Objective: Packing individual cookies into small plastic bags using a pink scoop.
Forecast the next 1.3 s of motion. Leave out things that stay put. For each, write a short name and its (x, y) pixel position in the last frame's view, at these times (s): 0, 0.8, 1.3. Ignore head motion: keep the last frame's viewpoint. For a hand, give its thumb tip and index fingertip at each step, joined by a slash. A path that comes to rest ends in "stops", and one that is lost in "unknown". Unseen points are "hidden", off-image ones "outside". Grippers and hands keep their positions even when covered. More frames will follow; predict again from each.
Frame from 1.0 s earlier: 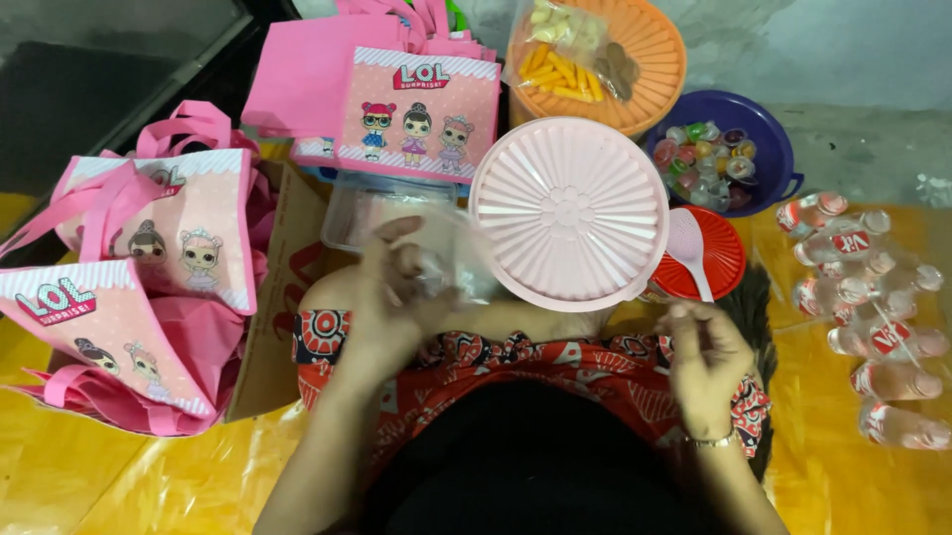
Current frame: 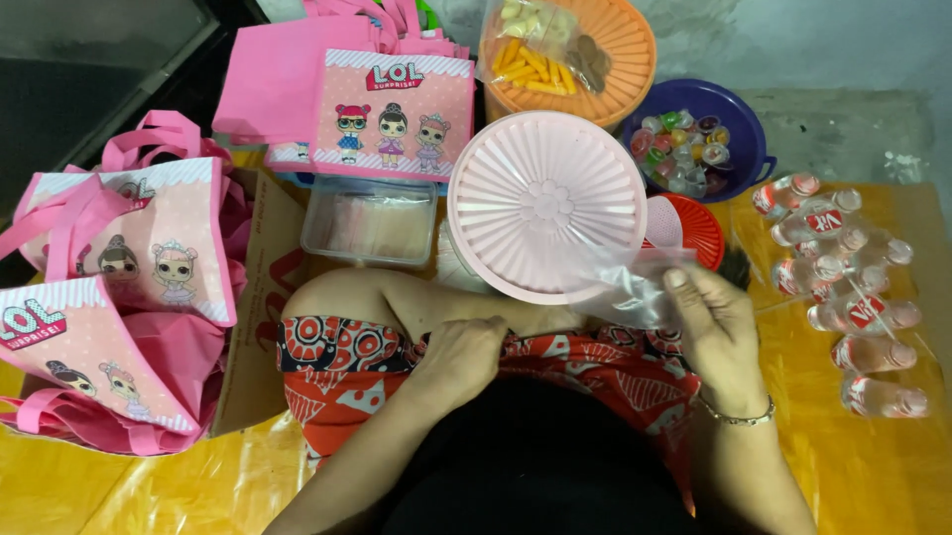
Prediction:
small clear plastic bag: (629, 288) (580, 379) (571, 345)
left hand: (500, 343)/(498, 349) (584, 357)/(574, 325) (582, 354)/(570, 319)
right hand: (665, 267)/(638, 272) (590, 327)/(596, 335) (585, 350)/(589, 336)

